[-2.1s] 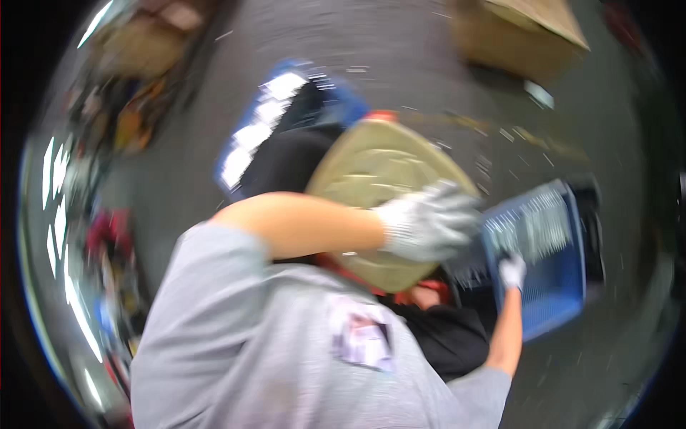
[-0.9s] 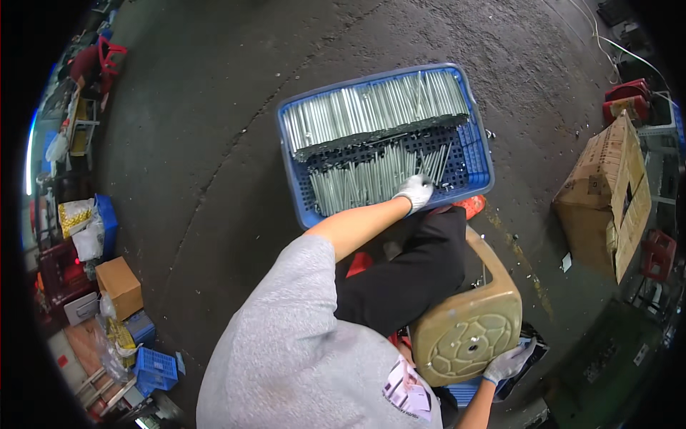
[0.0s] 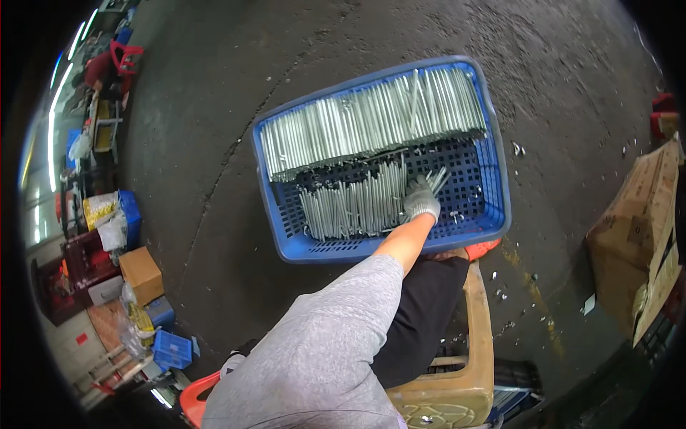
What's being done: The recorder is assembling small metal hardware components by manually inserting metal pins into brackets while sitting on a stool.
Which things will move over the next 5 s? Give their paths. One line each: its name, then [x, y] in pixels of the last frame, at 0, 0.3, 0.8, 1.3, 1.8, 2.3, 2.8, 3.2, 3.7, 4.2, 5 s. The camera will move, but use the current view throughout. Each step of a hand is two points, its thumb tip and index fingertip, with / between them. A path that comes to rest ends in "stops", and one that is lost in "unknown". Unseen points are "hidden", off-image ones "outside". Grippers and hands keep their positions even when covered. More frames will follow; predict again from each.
bundle of silver metal tubes: [427, 187] [421, 196] [426, 190] [535, 394] [474, 420] [463, 422] [431, 424] outside [417, 418] outside outside
left hand: [433, 200]/[418, 181] [418, 193]/[417, 190] [430, 190]/[427, 184] [525, 401]/[541, 388] [461, 406]/[469, 408] [452, 415]/[459, 413] outside outside [409, 427]/[425, 428] outside outside
right hand: [486, 426]/[496, 421] [493, 421]/[503, 413] [499, 422]/[512, 413] [506, 416]/[516, 407] [496, 426]/[505, 412] [471, 394]/[473, 379] [433, 394]/[432, 375] [422, 412]/[433, 405] outside [381, 410]/[388, 406] [380, 424]/[392, 420]

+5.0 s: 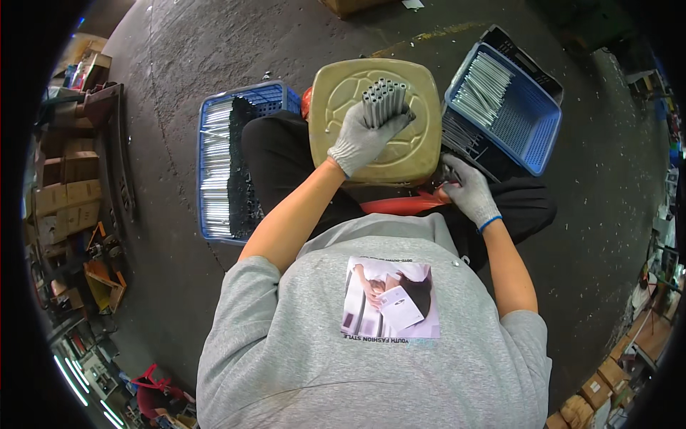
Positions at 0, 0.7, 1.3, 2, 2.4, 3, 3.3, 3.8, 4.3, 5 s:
bundle of silver metal tubes: [384, 103] [389, 131] [396, 133] [399, 135] [402, 135] stops
thin metal rod tool: hidden [432, 117] [453, 117] [439, 114] [447, 112] [448, 112] [448, 110] [453, 114] [443, 122] hidden
left hand: [403, 120]/[404, 109] [404, 144]/[408, 131] [406, 146]/[411, 137] [413, 146]/[411, 133] [415, 147]/[410, 131] [414, 149]/[411, 130] [414, 148]/[410, 135] [416, 146]/[409, 138] [412, 151]/[412, 131] [414, 147]/[413, 134]
right hand: [439, 180]/[440, 167] [435, 121]/[432, 107] [461, 105]/[451, 111] [435, 108]/[438, 105] [447, 103]/[445, 106] [440, 103]/[442, 105] [444, 103]/[444, 106] [443, 105]/[445, 111] [438, 115]/[437, 114] [457, 103]/[459, 86]

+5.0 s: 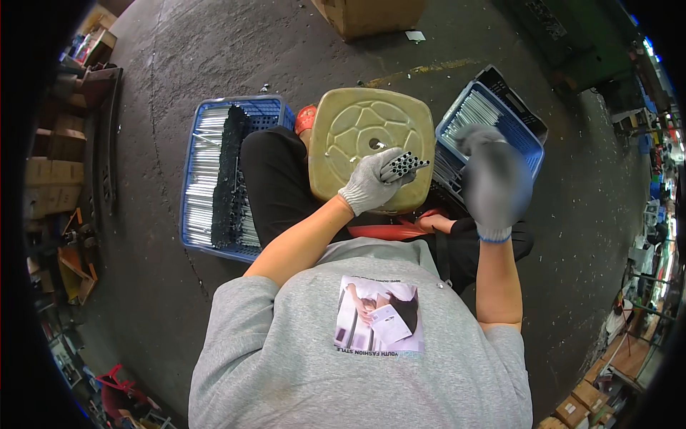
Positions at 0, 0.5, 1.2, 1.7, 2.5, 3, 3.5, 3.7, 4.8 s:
bundle of silver metal tubes: [402, 166] [399, 164] [375, 166] [367, 179] [390, 175] [393, 172] [396, 173] stops
thin metal rod tool: hidden hidden hidden hidden [458, 154] [449, 156] [463, 158] [449, 152] [439, 158]
left hand: [407, 179]/[408, 166] [403, 180]/[408, 158] [395, 174]/[402, 160] [386, 183]/[394, 172] [399, 181]/[402, 169] stops
right hand: [458, 145]/[462, 130] [412, 177]/[407, 153] [426, 158]/[427, 145] [466, 146]/[466, 139] [475, 139]/[462, 141] [462, 143]/[454, 143] [469, 149]/[462, 143] [459, 141]/[453, 142] [434, 158]/[436, 149]

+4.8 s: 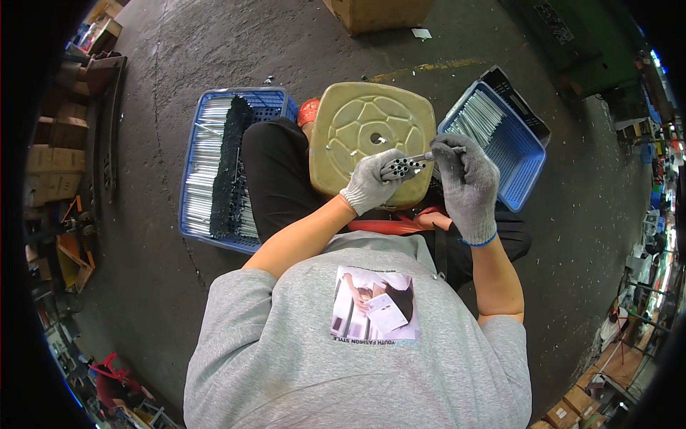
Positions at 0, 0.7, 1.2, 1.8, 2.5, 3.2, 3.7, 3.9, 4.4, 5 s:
bundle of silver metal tubes: [400, 168] [398, 166] [387, 165] [387, 174] [391, 172] [395, 172] [395, 170] [395, 169] [397, 166] [385, 169]
thin metal rod tool: [439, 154] [451, 149] hidden hidden [446, 141] [441, 148] [446, 152] [443, 152] [459, 153] [461, 161]
right hand: [434, 154]/[437, 146] [440, 158]/[436, 150] [447, 153]/[447, 141] [472, 133]/[472, 133] [462, 124]/[449, 129] [440, 144]/[437, 139] [456, 142]/[449, 141] [450, 143]/[442, 143] [457, 141]/[458, 132] [428, 161]/[423, 149]

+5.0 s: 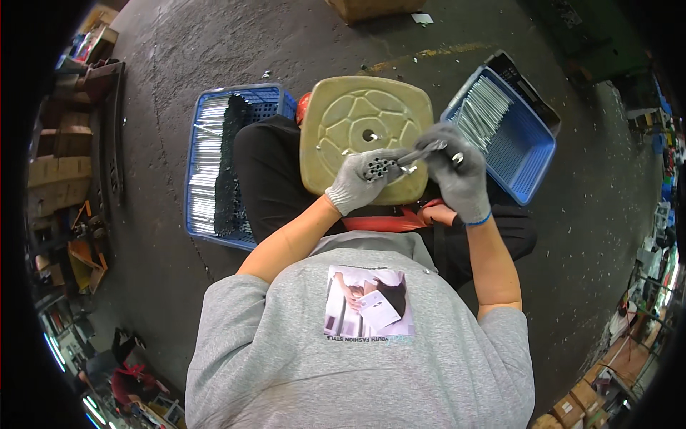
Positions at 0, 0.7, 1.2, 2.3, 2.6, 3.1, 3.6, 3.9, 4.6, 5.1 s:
bundle of silver metal tubes: [379, 167] [370, 158] [376, 170] [385, 172] [386, 174] [387, 174] [391, 175] stops
thin metal rod tool: [457, 160] [459, 157] [461, 156] [433, 160] [425, 166] [436, 159] [422, 166] [441, 168] [423, 176] [430, 177]
left hand: [389, 175]/[399, 160] [379, 172]/[384, 149] [385, 174]/[392, 161] [394, 177]/[398, 163] stops
right hand: [421, 161]/[414, 148] [453, 154]/[454, 153] [467, 136]/[454, 146] [444, 136]/[437, 144] [437, 146]/[429, 152] [438, 135]/[429, 149] [411, 152]/[412, 167] [453, 143]/[439, 160] [414, 162]/[414, 169] [432, 161]/[423, 168]

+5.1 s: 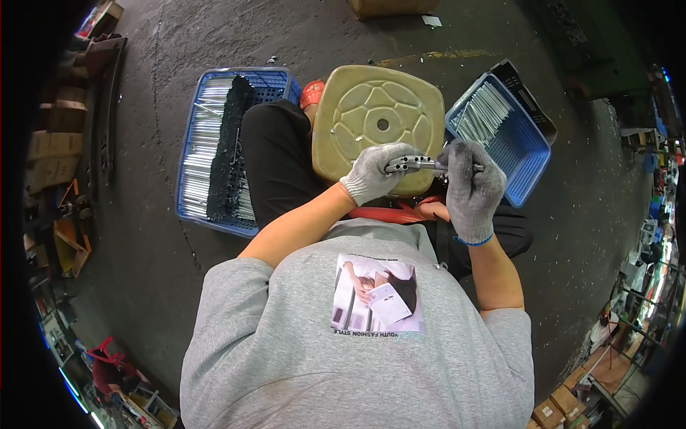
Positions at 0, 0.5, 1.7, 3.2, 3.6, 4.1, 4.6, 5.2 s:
bundle of silver metal tubes: [406, 164] [410, 165] [397, 161] [401, 159] [402, 161] [398, 160] [399, 153] [395, 148]
thin metal rod tool: [450, 166] [478, 163] hidden [435, 149] [436, 154] [473, 148] [496, 144] [459, 135]
left hand: [400, 171]/[415, 155] [400, 172]/[418, 158] [385, 163]/[405, 151] [400, 166]/[414, 152] [395, 168]/[414, 153] [399, 166]/[413, 150] [397, 161]/[411, 149] [394, 158]/[407, 149]
right hand: [454, 151]/[444, 157] [491, 139]/[474, 151] [467, 155]/[466, 152] [441, 150]/[438, 139] [442, 154]/[437, 148] [418, 158]/[412, 148] [514, 133]/[517, 126] [476, 129]/[462, 128]

